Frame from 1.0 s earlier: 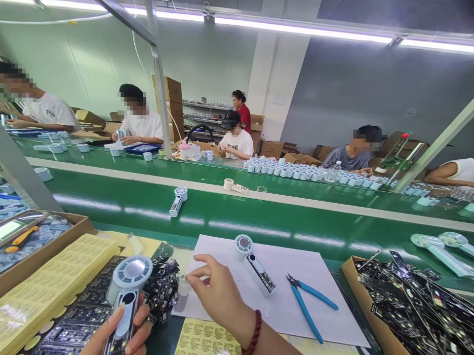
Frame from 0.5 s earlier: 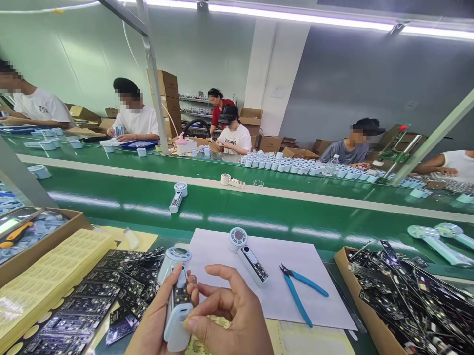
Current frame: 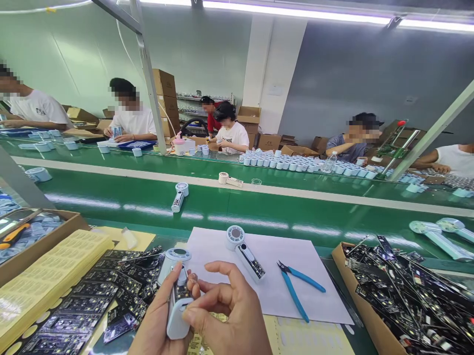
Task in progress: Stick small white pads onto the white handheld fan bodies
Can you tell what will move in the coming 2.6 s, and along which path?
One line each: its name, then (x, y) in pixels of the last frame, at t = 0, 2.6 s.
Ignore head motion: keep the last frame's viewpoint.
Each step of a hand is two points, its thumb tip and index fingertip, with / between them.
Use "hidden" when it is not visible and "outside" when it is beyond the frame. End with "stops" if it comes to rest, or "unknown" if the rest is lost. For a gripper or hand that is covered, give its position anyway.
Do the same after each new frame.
pale blue handheld fan body: (177, 293) (209, 307)
left hand: (185, 270)/(187, 268) (204, 285)/(209, 285)
right hand: (188, 321)/(201, 275) outside/(221, 353)

